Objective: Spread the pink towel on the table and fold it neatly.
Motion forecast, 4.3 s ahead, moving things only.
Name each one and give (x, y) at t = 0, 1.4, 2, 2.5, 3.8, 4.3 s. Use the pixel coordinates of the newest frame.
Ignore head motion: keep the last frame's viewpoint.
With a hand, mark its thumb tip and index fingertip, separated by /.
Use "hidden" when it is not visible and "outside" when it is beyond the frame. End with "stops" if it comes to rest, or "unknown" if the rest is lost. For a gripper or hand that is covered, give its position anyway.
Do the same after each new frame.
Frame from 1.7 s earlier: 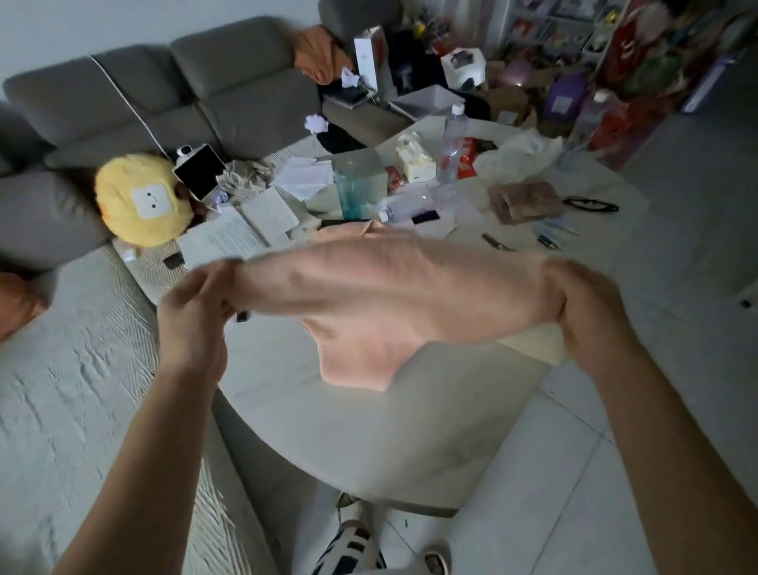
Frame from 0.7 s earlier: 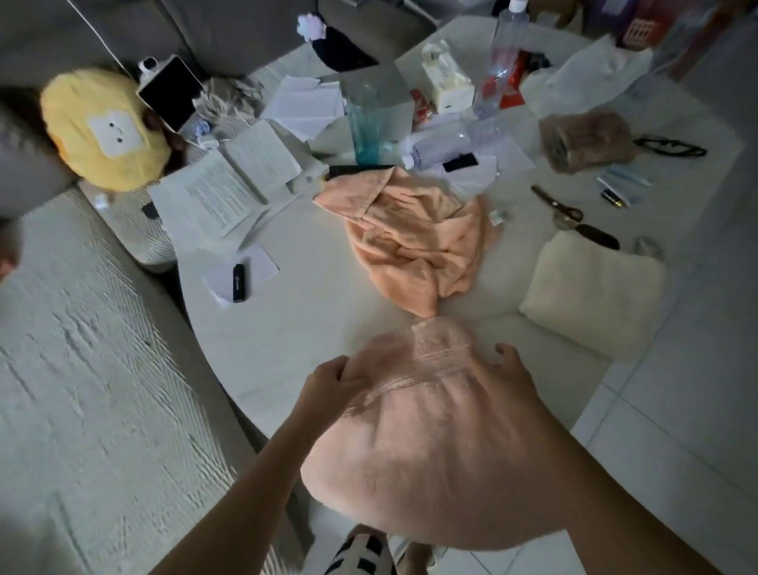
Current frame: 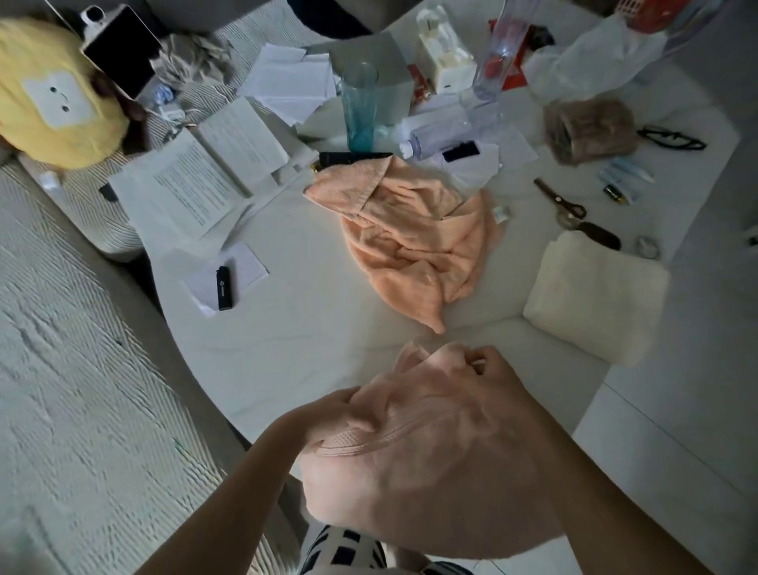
light pink towel: (426, 462) (434, 444) (445, 442) (424, 432) (414, 435) (413, 439)
left hand: (376, 432)/(386, 398) (330, 375)/(332, 360) (353, 411)/(356, 423) (294, 442)/(281, 445) (300, 336)/(307, 336) (309, 348)/(305, 348)
right hand: (451, 354)/(459, 360) (507, 378)/(533, 358) (342, 403)/(354, 406) (349, 420)/(322, 415) (504, 340)/(502, 343) (473, 357)/(472, 327)

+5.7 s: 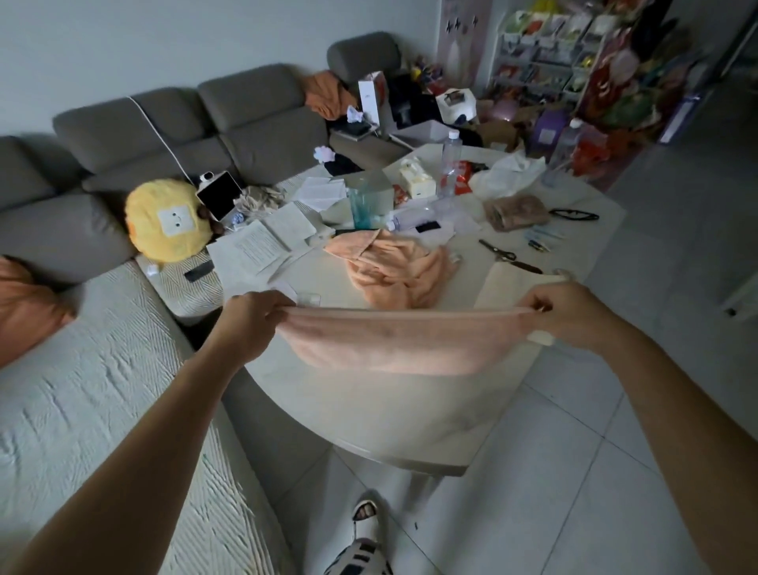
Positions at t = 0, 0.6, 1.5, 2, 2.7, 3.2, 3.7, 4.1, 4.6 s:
light pink towel: (403, 339) (400, 392) (392, 376) (391, 379) (391, 379) (388, 381) (389, 381) (401, 394) (395, 406)
left hand: (278, 312)/(290, 306) (305, 369)/(310, 371) (316, 330)/(323, 328) (327, 343)/(330, 322) (351, 373)/(343, 348) (347, 364)/(348, 339) (335, 356)/(329, 352) (353, 404)/(345, 399) (330, 447)/(333, 407)
right hand: (519, 329)/(516, 320) (495, 377)/(498, 387) (470, 338)/(465, 334) (430, 339)/(441, 319) (459, 357)/(479, 340) (437, 375)/(448, 352) (469, 382)/(486, 383) (427, 419)/(435, 404) (389, 496)/(398, 473)

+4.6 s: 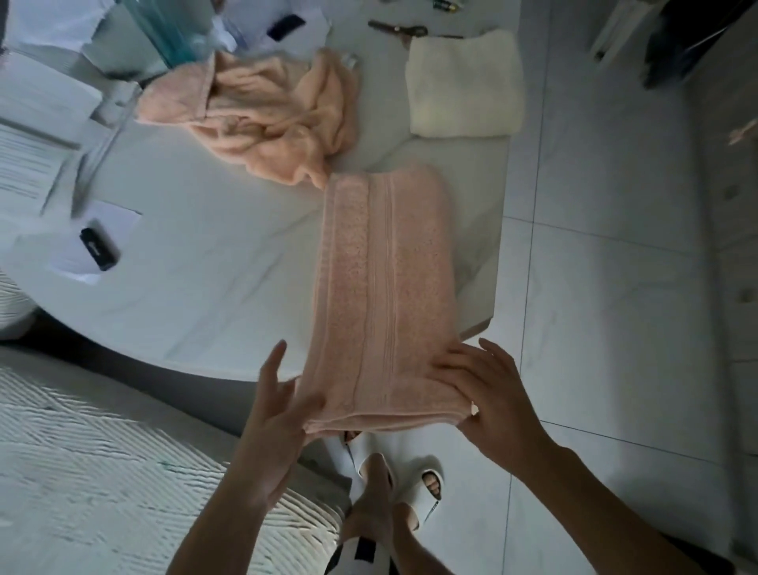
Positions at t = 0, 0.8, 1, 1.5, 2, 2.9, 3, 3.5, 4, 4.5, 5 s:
light pink towel: (385, 296) (400, 235) (402, 245) (399, 243) (401, 244) (397, 240) (397, 240) (397, 254) (456, 42) (475, 52) (475, 70)
left hand: (333, 398)/(303, 342) (348, 163)/(355, 160) (361, 195)/(368, 183) (348, 171)/(350, 181) (384, 179)/(387, 182) (377, 221)/(368, 184) (377, 222)/(366, 187) (332, 233)/(340, 261) (375, 4)/(392, 37) (427, 53)/(418, 86) (475, 52)/(448, 28)
right hand: (436, 404)/(431, 371) (446, 175)/(443, 163) (440, 186)/(444, 170) (439, 172)/(433, 177) (413, 175)/(411, 186) (401, 223)/(421, 186) (421, 215)/(448, 183) (457, 237)/(454, 258) (530, 13)/(516, 36) (522, 40)/(521, 65) (472, 64)/(490, 24)

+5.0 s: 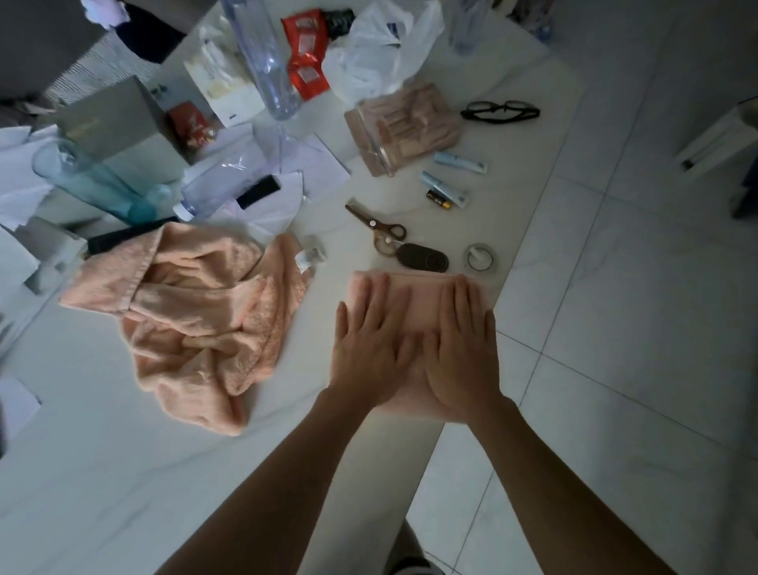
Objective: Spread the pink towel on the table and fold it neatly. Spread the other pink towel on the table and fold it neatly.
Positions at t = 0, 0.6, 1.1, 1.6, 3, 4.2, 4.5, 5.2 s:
peach-pink towel: (199, 314) (199, 314) (225, 405) (211, 433) (177, 520) (240, 521) (211, 524) (219, 464)
left hand: (418, 333)/(400, 286) (258, 340)/(225, 296) (175, 515)/(190, 491) (146, 525)/(177, 491) outside (54, 520)/(39, 517) (50, 430)/(68, 426) (115, 371)/(124, 370)
right hand: (418, 333)/(455, 286) (358, 352)/(363, 310) (230, 414)/(266, 390) (232, 434)/(235, 410) (291, 533)/(293, 524) (300, 471)/(324, 470) (269, 467)/(249, 464) (286, 412)/(303, 411)

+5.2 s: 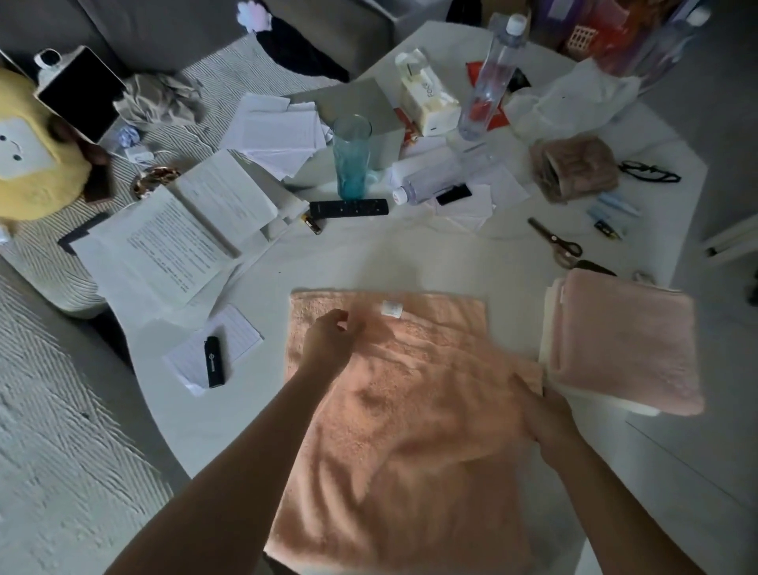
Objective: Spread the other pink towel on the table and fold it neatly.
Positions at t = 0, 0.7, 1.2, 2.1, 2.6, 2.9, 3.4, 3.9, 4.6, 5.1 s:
peach-pink towel: (405, 427) (397, 412) (396, 412) (401, 452) (408, 481) (406, 470) (392, 419) (385, 380) stops
left hand: (359, 318)/(354, 320) (311, 323)/(301, 324) (297, 365)/(293, 377) outside outside outside/(276, 574) (273, 410)/(284, 406) (268, 321)/(271, 319) (358, 379)/(344, 337) (324, 391)/(302, 349)
right hand: (508, 381)/(509, 385) (480, 343)/(482, 354) (487, 370)/(484, 384) (537, 541)/outside (552, 570)/(552, 564) (557, 536)/(547, 528) (505, 389)/(505, 392) (475, 315)/(470, 315) (351, 385)/(357, 341) (441, 358)/(458, 320)

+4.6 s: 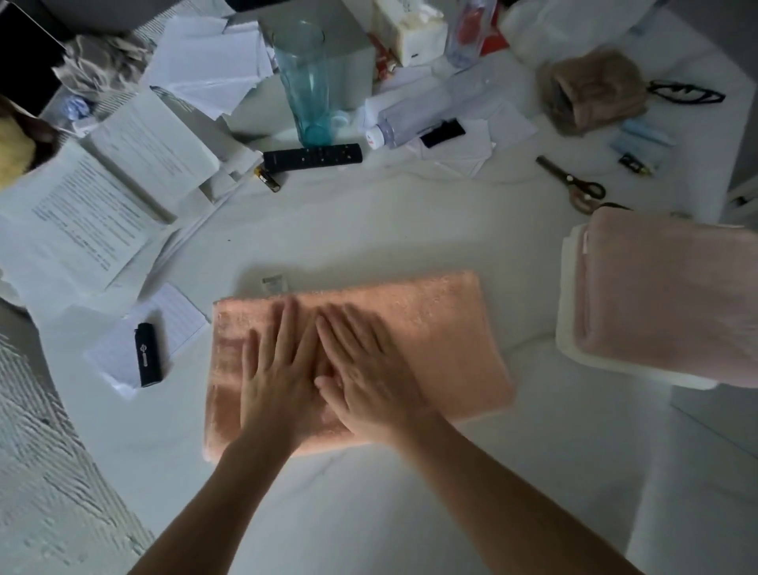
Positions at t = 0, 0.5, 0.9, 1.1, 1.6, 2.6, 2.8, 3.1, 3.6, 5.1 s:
peach-pink towel: (358, 362) (358, 362) (370, 409) (385, 408) (402, 472) (427, 542) (408, 461) (409, 477) (410, 474) (413, 482)
left hand: (329, 366)/(311, 314) (284, 383)/(256, 333) (320, 465)/(299, 454) (290, 418)/(274, 397) outside/(333, 562) (339, 518)/(333, 520) (336, 385)/(319, 364) (324, 403)/(329, 405) (343, 435)/(319, 441) (341, 543)/(324, 568)
right hand: (319, 373)/(325, 318) (434, 332)/(454, 285) (419, 369)/(424, 321) (372, 552)/(370, 475) outside/(459, 560) (511, 485)/(517, 508) (468, 373)/(464, 367) (453, 396)/(458, 395) (472, 396)/(476, 405) (495, 489)/(494, 523)

